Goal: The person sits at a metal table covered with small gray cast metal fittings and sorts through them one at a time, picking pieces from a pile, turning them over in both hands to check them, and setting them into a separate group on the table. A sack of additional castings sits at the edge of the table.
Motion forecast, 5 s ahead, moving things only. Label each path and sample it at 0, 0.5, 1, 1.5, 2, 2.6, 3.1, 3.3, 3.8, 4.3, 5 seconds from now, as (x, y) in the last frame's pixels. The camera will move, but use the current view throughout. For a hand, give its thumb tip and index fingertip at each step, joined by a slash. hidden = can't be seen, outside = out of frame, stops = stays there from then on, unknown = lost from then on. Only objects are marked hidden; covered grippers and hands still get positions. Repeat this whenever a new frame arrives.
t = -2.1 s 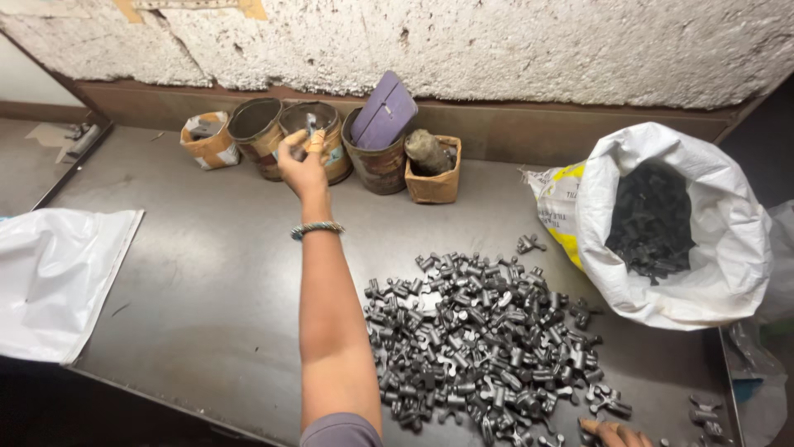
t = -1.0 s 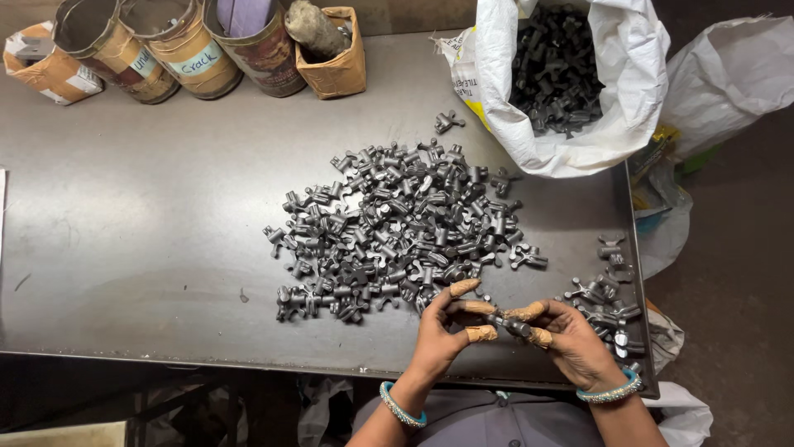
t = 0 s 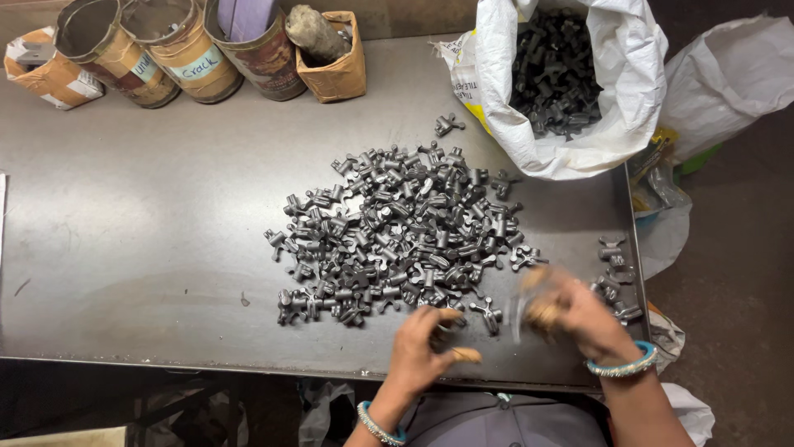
gray cast metal fitting: (488, 314) (495, 317) (518, 327) (506, 336) hidden hidden hidden hidden hidden hidden hidden
gray cast metal fitting: hidden hidden hidden hidden hidden (504, 306) (501, 317) (502, 320) (501, 320) (503, 334) hidden
left hand: (472, 355)/(457, 318) (438, 322)/(421, 294) (453, 333)/(442, 309) (446, 333)/(443, 309) (447, 333)/(435, 309) (457, 330)/(450, 304) (488, 321)/(487, 316) (478, 316)/(483, 316) (480, 312)/(489, 316) (454, 302)/(471, 311) (455, 305)/(458, 291)
right hand: (527, 313)/(518, 292) (493, 326)/(507, 295) (529, 325)/(517, 307) (508, 336)/(503, 318) (472, 287)/(452, 259) (506, 310)/(508, 290) (517, 328)/(512, 292) (513, 334)/(509, 299) (512, 316)/(510, 305) (508, 319)/(506, 320) (502, 308)/(506, 288)

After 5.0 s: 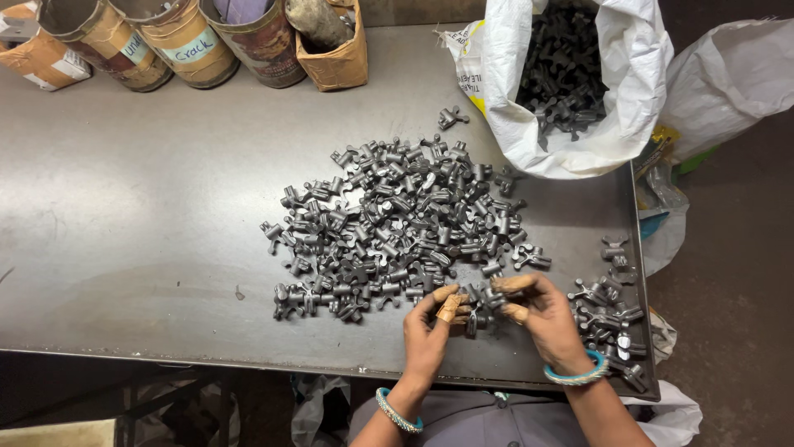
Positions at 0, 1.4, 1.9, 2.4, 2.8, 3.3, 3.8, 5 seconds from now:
gray cast metal fitting: (489, 300) (511, 321) (507, 331) hidden hidden hidden hidden hidden
gray cast metal fitting: (493, 267) (493, 267) (493, 267) (494, 266) (516, 300) (509, 315) (512, 318) (507, 323)
left hand: (454, 303)/(457, 288) (491, 335)/(487, 311) (474, 338)/(476, 313) (469, 335)/(448, 287) (470, 326)/(459, 289) (490, 324)/(490, 293) (489, 324)/(489, 306) (484, 330)/(492, 310)
right hand: (501, 306)/(505, 286) (530, 296)/(506, 302) (504, 316)/(504, 311) (494, 278)/(503, 249) (522, 316)/(528, 290) (523, 323)/(522, 303) (531, 323)/(527, 301) (522, 321)/(508, 323)

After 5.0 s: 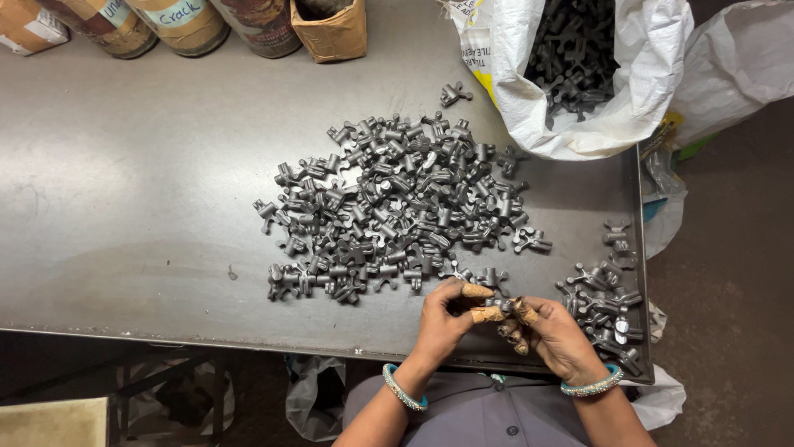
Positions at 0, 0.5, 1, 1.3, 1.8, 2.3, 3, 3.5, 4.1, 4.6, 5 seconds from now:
gray cast metal fitting: (493, 278) (493, 278) (502, 289) (525, 292) (517, 298) (511, 300) hidden hidden hidden hidden hidden
gray cast metal fitting: (531, 241) (531, 241) (531, 241) (531, 241) (531, 241) (531, 241) (531, 241) (528, 271) (533, 308) (534, 316) (516, 305)
left hand: (481, 313)/(489, 294) (460, 317)/(450, 276) (469, 313)/(458, 273) (491, 312)/(484, 276) (489, 312)/(491, 291) (484, 316)/(485, 300) (493, 292)/(485, 257) (522, 214)/(529, 201) (506, 259)/(506, 246) (488, 300)/(495, 277) (470, 314)/(462, 283)
right hand: (518, 305)/(504, 306) (544, 232)/(559, 188) (504, 295)/(503, 276) (548, 291)/(546, 275) (532, 293)/(521, 278) (534, 292)/(508, 287) (560, 209)/(576, 177) (522, 280)/(541, 256) (554, 301)/(532, 286) (549, 306)/(528, 296) (533, 299)/(515, 289)

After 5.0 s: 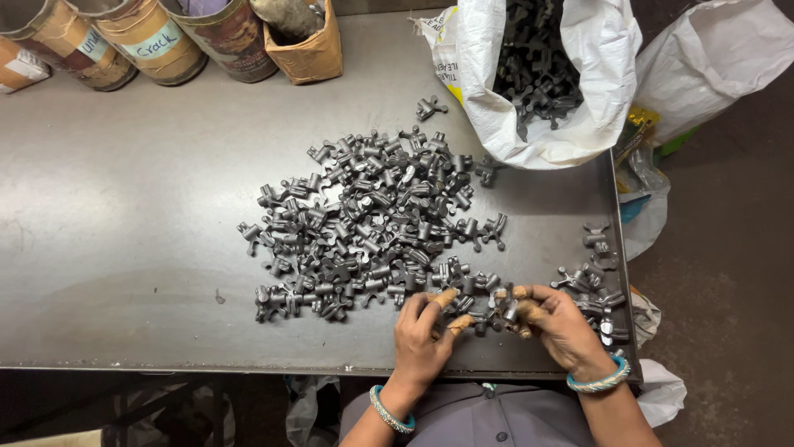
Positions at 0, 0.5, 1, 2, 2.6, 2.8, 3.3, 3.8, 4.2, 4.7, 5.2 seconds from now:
gray cast metal fitting: (488, 282) (488, 282) (513, 286) (500, 305) (499, 306) (498, 311) (501, 314) hidden hidden hidden hidden
gray cast metal fitting: hidden hidden hidden hidden hidden hidden hidden (471, 299) (475, 288) (504, 314) (495, 308)
left hand: (462, 322)/(452, 292) (466, 327)/(448, 282) (469, 325)/(453, 277) (479, 307)/(484, 300) (435, 278)/(481, 292) (441, 283)/(476, 293) (445, 287)/(484, 298) (428, 303)/(439, 292) (452, 299)/(440, 268) (487, 320)/(463, 259) (495, 326)/(491, 290)
right hand: (523, 304)/(506, 294) (487, 293)/(488, 251) (517, 295)/(522, 267) (526, 305)/(514, 294) (516, 319)/(510, 293) (508, 327)/(507, 302) (518, 325)/(519, 303) (524, 245)/(525, 218) (500, 290)/(495, 270) (521, 319)/(512, 297) (520, 317)/(497, 296)

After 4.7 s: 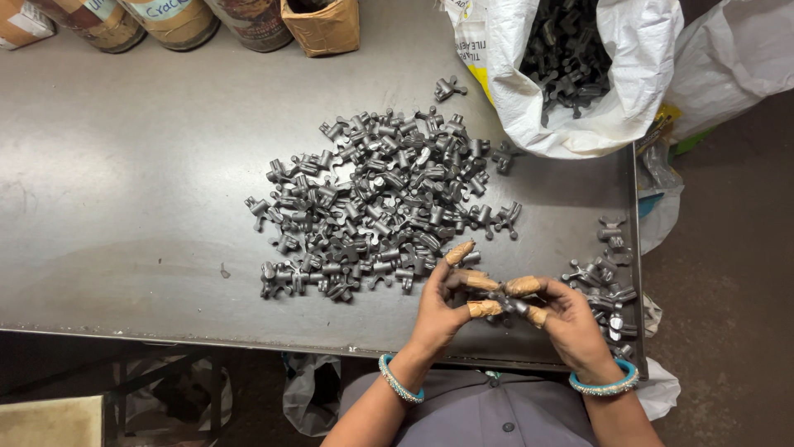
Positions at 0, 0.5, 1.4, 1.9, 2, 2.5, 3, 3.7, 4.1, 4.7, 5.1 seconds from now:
gray cast metal fitting: (506, 219) (506, 219) (507, 224) (510, 284) (501, 295) (521, 320) (500, 319) hidden hidden hidden hidden
gray cast metal fitting: hidden hidden hidden hidden hidden hidden hidden (480, 285) (499, 295) (527, 325) (508, 310)
left hand: (492, 309)/(471, 247) (499, 315)/(497, 280) (471, 310)/(443, 258) (471, 297)/(467, 259) (477, 303)/(476, 267) (504, 323)/(511, 301) (469, 298)/(470, 284) (446, 285)/(442, 261) (469, 295)/(463, 259) (507, 325)/(505, 288) (488, 317)/(490, 294)
right hand: (525, 310)/(517, 288) (524, 308)/(501, 287) (510, 241)/(504, 208) (517, 292)/(520, 267) (517, 300)/(517, 272) (524, 314)/(512, 283) (523, 313)/(507, 308) (478, 304)/(489, 270) (501, 300)/(507, 277) (525, 313)/(516, 286) (528, 310)/(511, 298)

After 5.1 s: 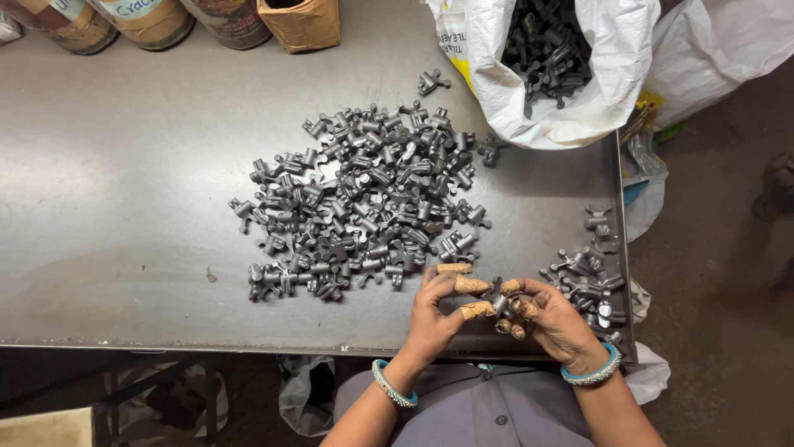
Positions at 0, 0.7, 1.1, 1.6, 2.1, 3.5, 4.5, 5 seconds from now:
gray cast metal fitting: (491, 306) (491, 306) (497, 304) (485, 301) (492, 300) (511, 295) hidden hidden
gray cast metal fitting: (458, 246) (462, 246) (469, 253) (464, 268) (469, 269) (469, 269) hidden hidden
left hand: (481, 310)/(482, 287) (466, 293)/(460, 236) (456, 287)/(463, 239) (441, 291)/(445, 258) (433, 273)/(473, 288) (445, 284)/(477, 301) (428, 220)/(425, 226) (420, 219)/(426, 189)
right hand: (520, 301)/(503, 291) (513, 257)/(522, 225) (496, 316)/(503, 293) (478, 318)/(484, 286) (511, 313)/(510, 284) (532, 278)/(517, 290) (417, 257)/(415, 235) (432, 246)/(425, 231)

